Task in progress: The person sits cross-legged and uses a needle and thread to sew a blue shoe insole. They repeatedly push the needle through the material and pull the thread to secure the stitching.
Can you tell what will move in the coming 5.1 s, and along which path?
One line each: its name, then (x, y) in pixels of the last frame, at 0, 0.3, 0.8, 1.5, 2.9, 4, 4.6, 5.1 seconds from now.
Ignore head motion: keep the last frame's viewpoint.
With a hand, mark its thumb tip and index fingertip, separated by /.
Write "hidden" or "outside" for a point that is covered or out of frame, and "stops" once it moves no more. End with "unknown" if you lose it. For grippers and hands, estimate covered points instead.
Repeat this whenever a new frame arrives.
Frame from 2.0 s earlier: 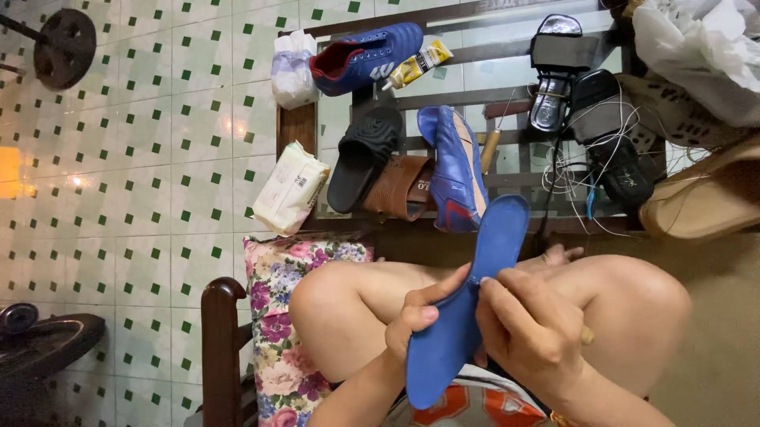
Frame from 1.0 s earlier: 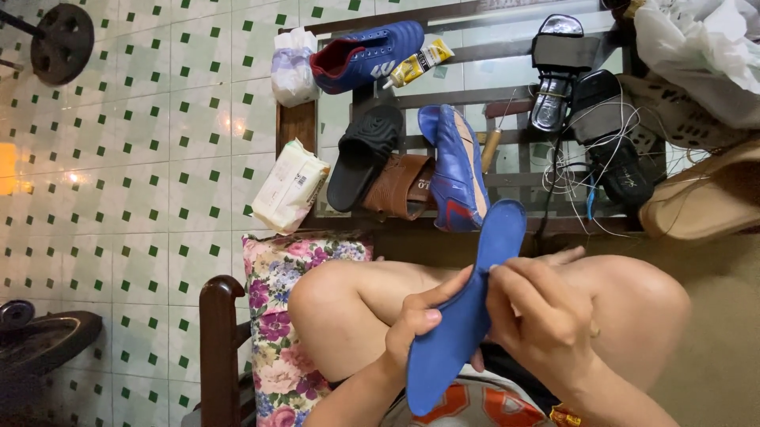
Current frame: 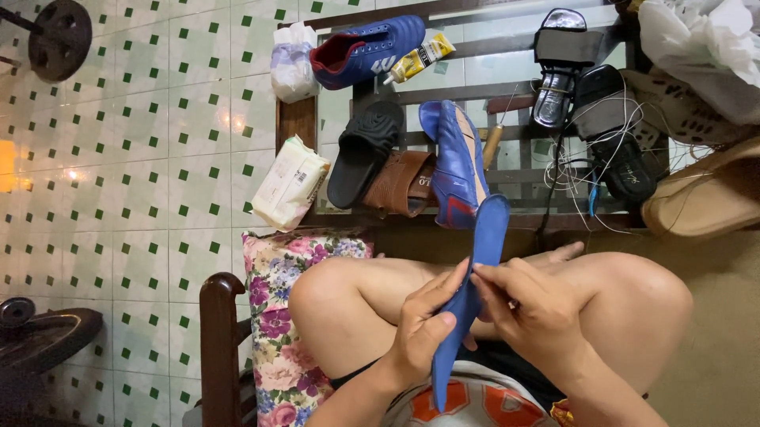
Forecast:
blue shoe insole: (467, 304) (462, 300) (453, 241) (449, 172) (363, 143) (457, 146) (465, 151) (465, 154)
wooden-handled sewing awl: hidden hidden hidden hidden (479, 149) hidden (483, 118) (480, 117)
blue soccer shoe with red tongue: (456, 164) (456, 164) (456, 164) (456, 164) (455, 64) (466, 46) stops
left hand: (449, 319)/(474, 263) (444, 306)/(474, 255) (423, 241)/(455, 200) (422, 166)/(453, 137) (335, 147)/(359, 102) (424, 143)/(467, 125) (434, 152)/(475, 136) (432, 160)/(473, 139)
right hand: (484, 284)/(481, 269) (479, 294)/(478, 289) (570, 140)/(569, 149) (523, 144)/(526, 156) (488, 87)/(470, 96) (507, 107)/(497, 108) (502, 127)/(492, 111) (494, 123)/(489, 109)

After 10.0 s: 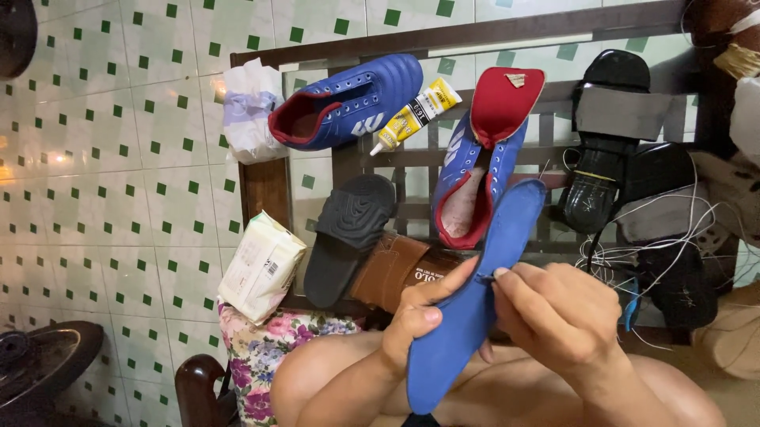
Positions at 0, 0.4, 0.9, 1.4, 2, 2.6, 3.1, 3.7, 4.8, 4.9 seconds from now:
blue shoe insole: (476, 299) (477, 299) (481, 303) (477, 306) (480, 304) (477, 304) (478, 305) (479, 308) (483, 311) (486, 311)
wooden-handled sewing awl: (489, 276) (495, 275) (510, 282) (494, 286) (498, 282) (496, 278) (496, 282) (497, 287) (498, 296) (511, 299)
left hand: (435, 320)/(485, 263) (436, 322)/(485, 263) (433, 313)/(498, 266) (433, 312)/(498, 267) (437, 310)/(504, 266) (433, 315)/(495, 268) (434, 315)/(495, 269) (436, 322)/(496, 274) (437, 326)/(499, 277) (442, 326)/(502, 275)
right hand: (502, 275)/(503, 275) (508, 270)/(509, 274) (521, 277)/(528, 281) (497, 304)/(508, 281) (504, 298)/(511, 279) (500, 296)/(508, 275) (508, 287)/(507, 281) (507, 299)/(508, 284) (509, 310)/(512, 297) (520, 304)/(523, 298)

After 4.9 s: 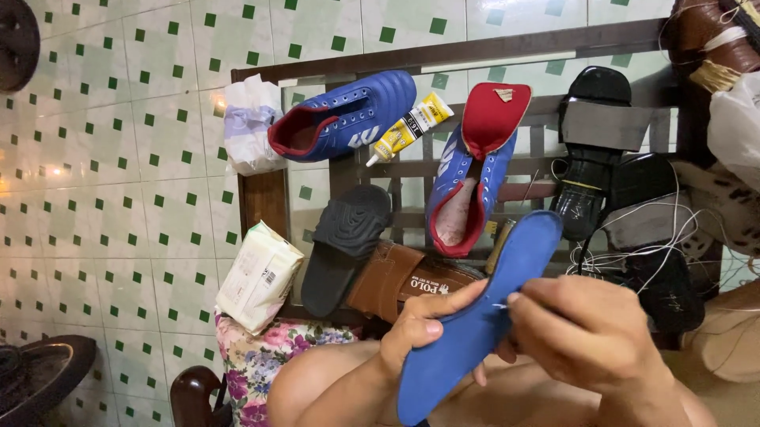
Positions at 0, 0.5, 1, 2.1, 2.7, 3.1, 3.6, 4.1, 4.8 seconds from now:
blue shoe insole: (480, 318) (423, 282) (449, 298) (468, 308) (469, 313) (471, 313) (473, 309) (470, 301) (474, 280)
wooden-handled sewing awl: (502, 306) hidden hidden (483, 282) (486, 289) (488, 287) (486, 286) (494, 261) (474, 275)
left hand: (437, 333)/(495, 283) (386, 307)/(423, 240) (409, 311)/(454, 251) (426, 332)/(476, 277) (430, 334)/(479, 281) (431, 337)/(481, 279) (428, 329)/(479, 276) (425, 313)/(479, 264) (433, 293)/(473, 252)
right hand: (511, 310)/(514, 304) (613, 213)/(614, 201) (550, 293)/(541, 275) (499, 289)/(493, 283) (498, 296)/(496, 286) (499, 290)/(496, 283) (503, 291)/(498, 285) (511, 269)/(509, 261) (492, 285)/(487, 275)

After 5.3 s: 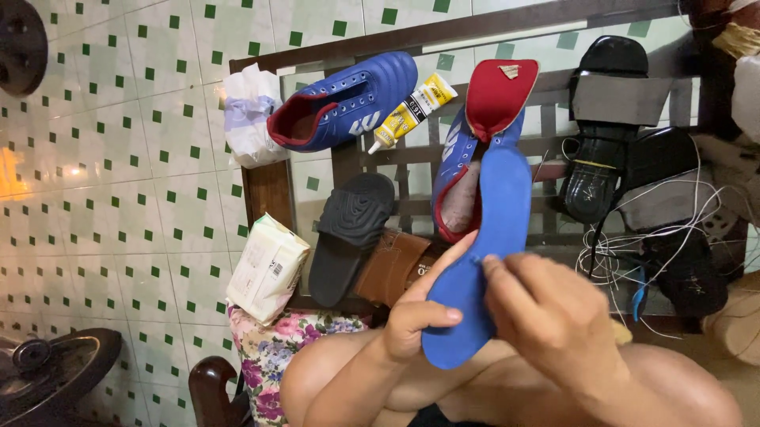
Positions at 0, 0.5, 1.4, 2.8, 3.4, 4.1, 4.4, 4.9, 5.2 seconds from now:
blue shoe insole: (487, 256) (492, 262) (490, 252) (497, 243) (498, 241) (500, 240) (501, 241) stops
wooden-handled sewing awl: (480, 260) (491, 254) (482, 257) (467, 269) (472, 264) (457, 285) (454, 290) (460, 279) (461, 278)
left hand: (449, 318)/(478, 238) (445, 343)/(479, 243) (452, 334)/(473, 246) (459, 330)/(480, 237) stops
right hand: (493, 276)/(488, 259) (507, 272)/(501, 253) (502, 270)/(495, 256) (488, 283)/(480, 268) (492, 277)/(483, 262) (475, 301)/(465, 281) (473, 306)/(461, 284) (477, 290)/(470, 277) (480, 284)/(471, 274)

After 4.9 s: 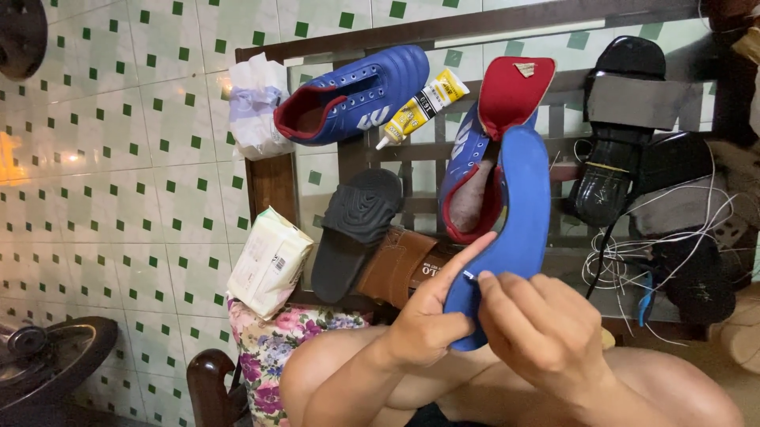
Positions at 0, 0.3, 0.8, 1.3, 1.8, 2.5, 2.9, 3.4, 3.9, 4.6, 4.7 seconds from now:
wooden-handled sewing awl: (473, 279) (474, 277) (467, 281) (472, 279) (468, 284) (472, 277) (489, 265) (477, 275) (490, 264) (473, 280) (472, 283)
right hand: (490, 290)/(484, 277) (493, 285)/(485, 274) (486, 290)/(480, 279) (491, 285)/(483, 277) (487, 288)/(479, 280) (488, 280)/(482, 275) (503, 276)/(497, 263) (493, 287)/(487, 274) (502, 274)/(499, 262) (489, 289)/(485, 280) (489, 291)/(482, 282)

